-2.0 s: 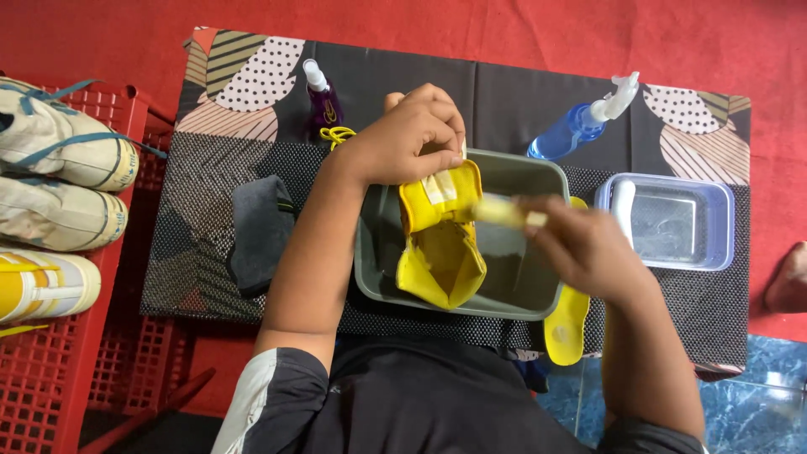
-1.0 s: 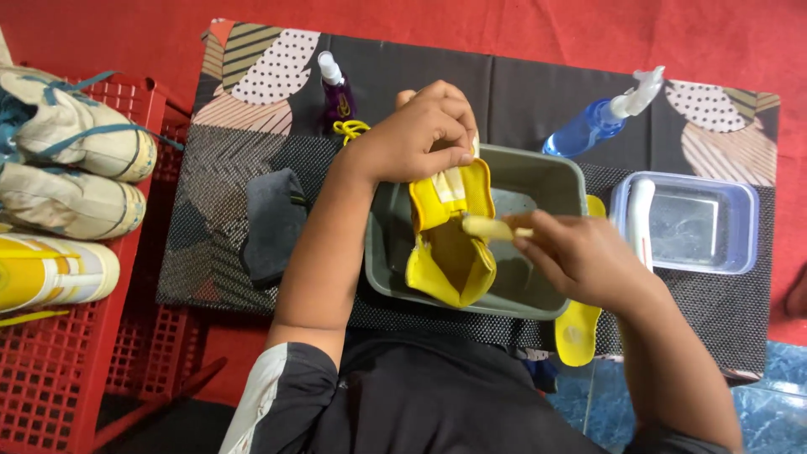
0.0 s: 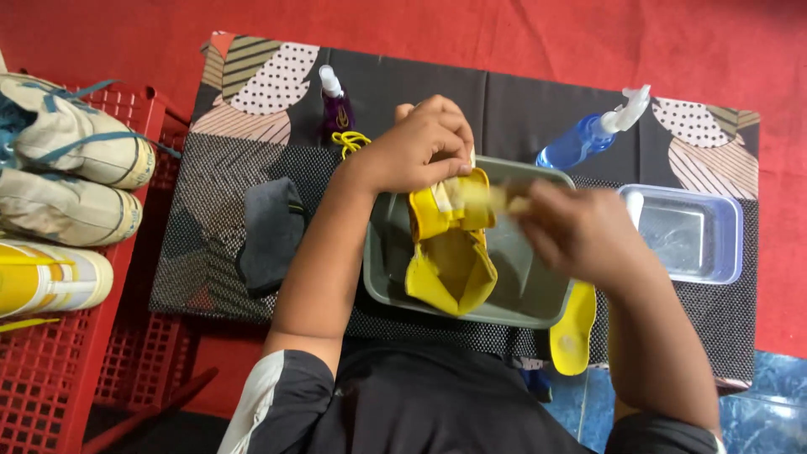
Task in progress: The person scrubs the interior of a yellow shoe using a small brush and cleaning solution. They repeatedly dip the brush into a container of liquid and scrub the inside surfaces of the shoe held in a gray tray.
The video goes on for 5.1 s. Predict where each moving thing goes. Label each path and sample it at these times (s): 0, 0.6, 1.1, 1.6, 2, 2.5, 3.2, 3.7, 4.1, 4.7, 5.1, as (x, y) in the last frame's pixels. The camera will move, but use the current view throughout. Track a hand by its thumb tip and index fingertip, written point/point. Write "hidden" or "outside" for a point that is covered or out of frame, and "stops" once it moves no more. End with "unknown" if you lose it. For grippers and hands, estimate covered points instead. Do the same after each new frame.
yellow high-top shoe without laces: (450, 221) (449, 221) (453, 220) (451, 219) (451, 219) (473, 210) stops
small pale yellow brush: (494, 199) (489, 214) (506, 190) (514, 216) (492, 220) (503, 229) (534, 198) (545, 190) (520, 236) (521, 222) (523, 203)
left hand: (465, 176)/(456, 175) (465, 175)/(455, 177) (466, 174)/(457, 175) (462, 173)/(451, 173) (461, 172)/(450, 172) (508, 161)/(496, 155) (509, 158)/(500, 160) (498, 163)/(498, 158) (495, 161)/(492, 153) (496, 163)/(496, 155) (498, 164)/(497, 157)
right hand: (520, 224)/(516, 204) (507, 232)/(508, 214) (520, 197)/(532, 193) (527, 227)/(543, 228) (504, 231)/(514, 236) (511, 240)/(502, 239) (548, 210)/(553, 216) (558, 199)/(560, 208) (536, 247)/(546, 256) (543, 245)/(543, 232) (542, 221)/(539, 201)

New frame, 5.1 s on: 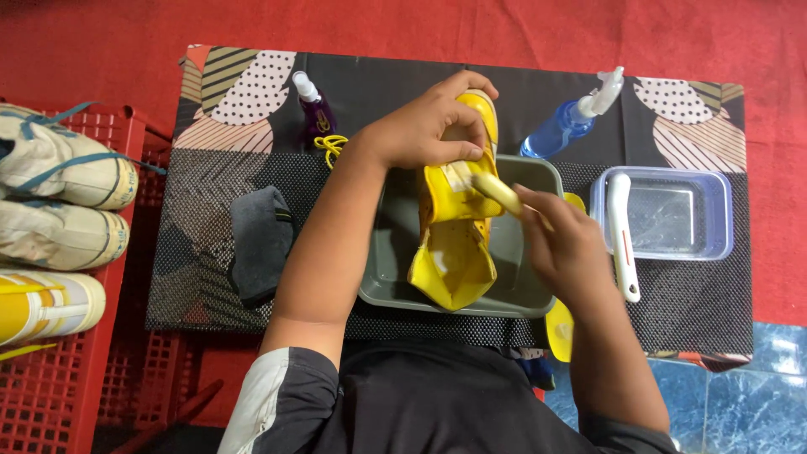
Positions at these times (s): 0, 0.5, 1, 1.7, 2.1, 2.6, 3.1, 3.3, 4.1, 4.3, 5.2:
small pale yellow brush: (504, 195) (500, 217) (476, 215) (482, 206) (501, 213) (501, 196) (504, 179) (498, 184) (489, 171) (505, 215) (530, 224)
right hand: (525, 212)/(520, 192) (520, 238)/(513, 214) (497, 237)/(491, 216) (498, 231)/(495, 209) (524, 229)/(514, 207) (515, 211)/(516, 193) (518, 197)/(518, 177) (509, 205)/(513, 188) (501, 196)/(505, 177) (515, 239)/(520, 222) (547, 230)/(557, 216)

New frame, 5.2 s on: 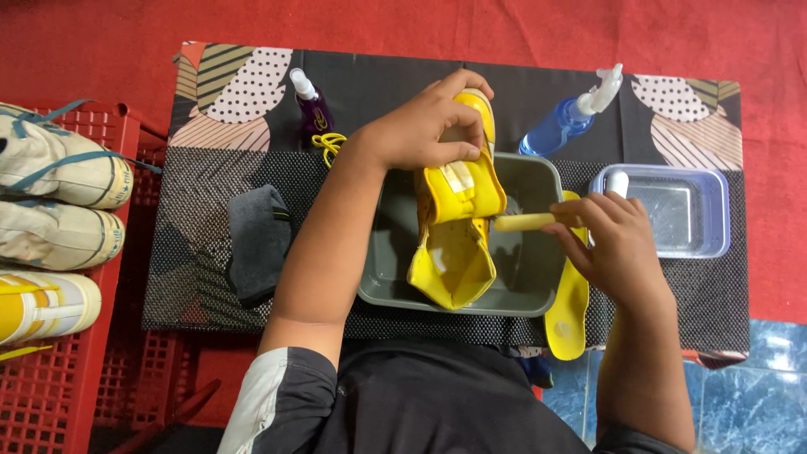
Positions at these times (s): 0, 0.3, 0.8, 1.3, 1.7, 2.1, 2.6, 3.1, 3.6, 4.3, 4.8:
small pale yellow brush: (531, 222) (498, 215) (528, 209) (520, 218) (501, 219) (505, 216) (520, 218) (534, 211) (535, 207) (516, 218) (504, 200)
right hand: (548, 228)/(557, 214) (514, 220)/(524, 208) (549, 215)/(558, 200) (541, 222)/(546, 212) (521, 224)/(526, 211) (525, 226)/(531, 211) (540, 221)/(545, 209) (552, 215)/(559, 202) (554, 210)/(563, 196) (535, 224)/(542, 213) (517, 213)/(523, 203)

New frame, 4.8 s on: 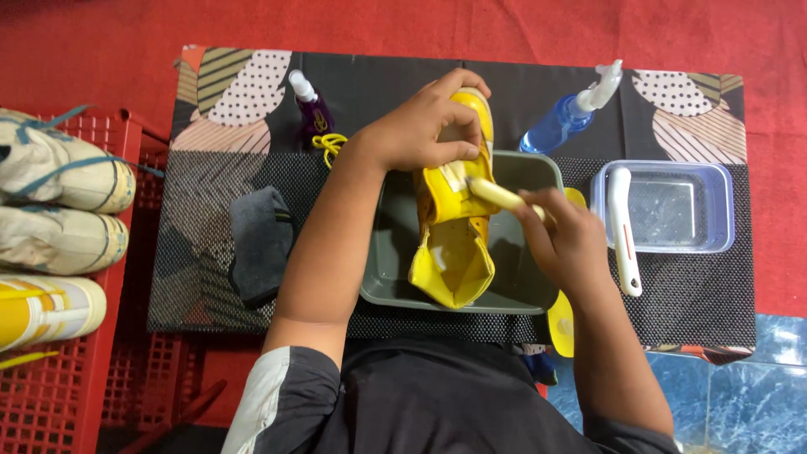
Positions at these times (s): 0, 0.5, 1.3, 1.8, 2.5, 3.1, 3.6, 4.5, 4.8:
small pale yellow brush: (506, 198) (501, 189) (489, 186) (519, 193) (488, 188) (488, 191) (500, 210) stops
right hand: (519, 211)/(524, 201) (513, 197)/(519, 192) (503, 198)/(510, 192) (530, 202)/(541, 194) (502, 203)/(513, 195) (502, 204)/(512, 191) (512, 221)/(520, 214) stops

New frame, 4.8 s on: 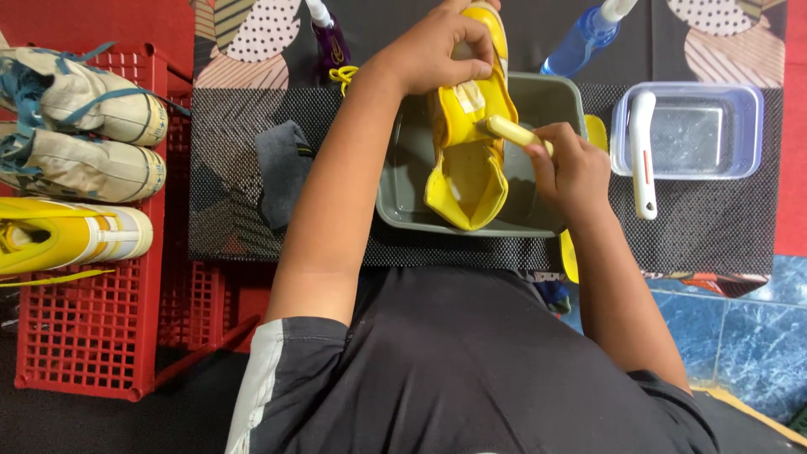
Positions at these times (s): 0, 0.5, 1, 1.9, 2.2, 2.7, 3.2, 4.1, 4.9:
small pale yellow brush: (517, 134) (512, 138) (518, 131) (538, 148) (526, 95) (539, 134) (511, 141) (538, 133) (539, 136)
right hand: (531, 144)/(541, 139) (526, 150)/(534, 140) (528, 143)/(536, 134) (550, 162)/(561, 152) (534, 108)/(547, 102) (548, 151)/(559, 144) (521, 158)/(532, 144) (549, 143)/(560, 131) (546, 151)/(558, 148)

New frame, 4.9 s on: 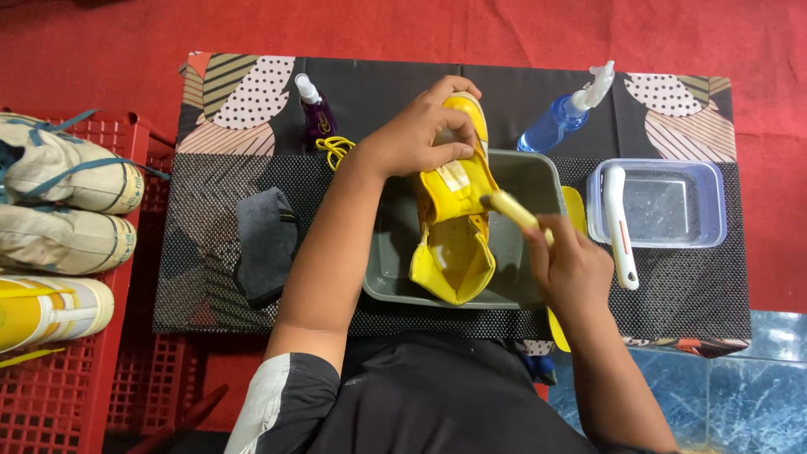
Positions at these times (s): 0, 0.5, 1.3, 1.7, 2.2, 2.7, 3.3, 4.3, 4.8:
small pale yellow brush: (520, 216) (506, 197) (484, 223) (492, 217) (522, 202) (494, 202) (481, 195) (462, 215) (482, 221)
right hand: (528, 230)/(539, 228) (512, 212)/(527, 207) (502, 233)/(513, 215) (506, 224)/(518, 208) (537, 210)/(545, 195) (510, 209)/(518, 197) (501, 200)/(518, 187) (475, 226)/(499, 221) (504, 231)/(521, 227)

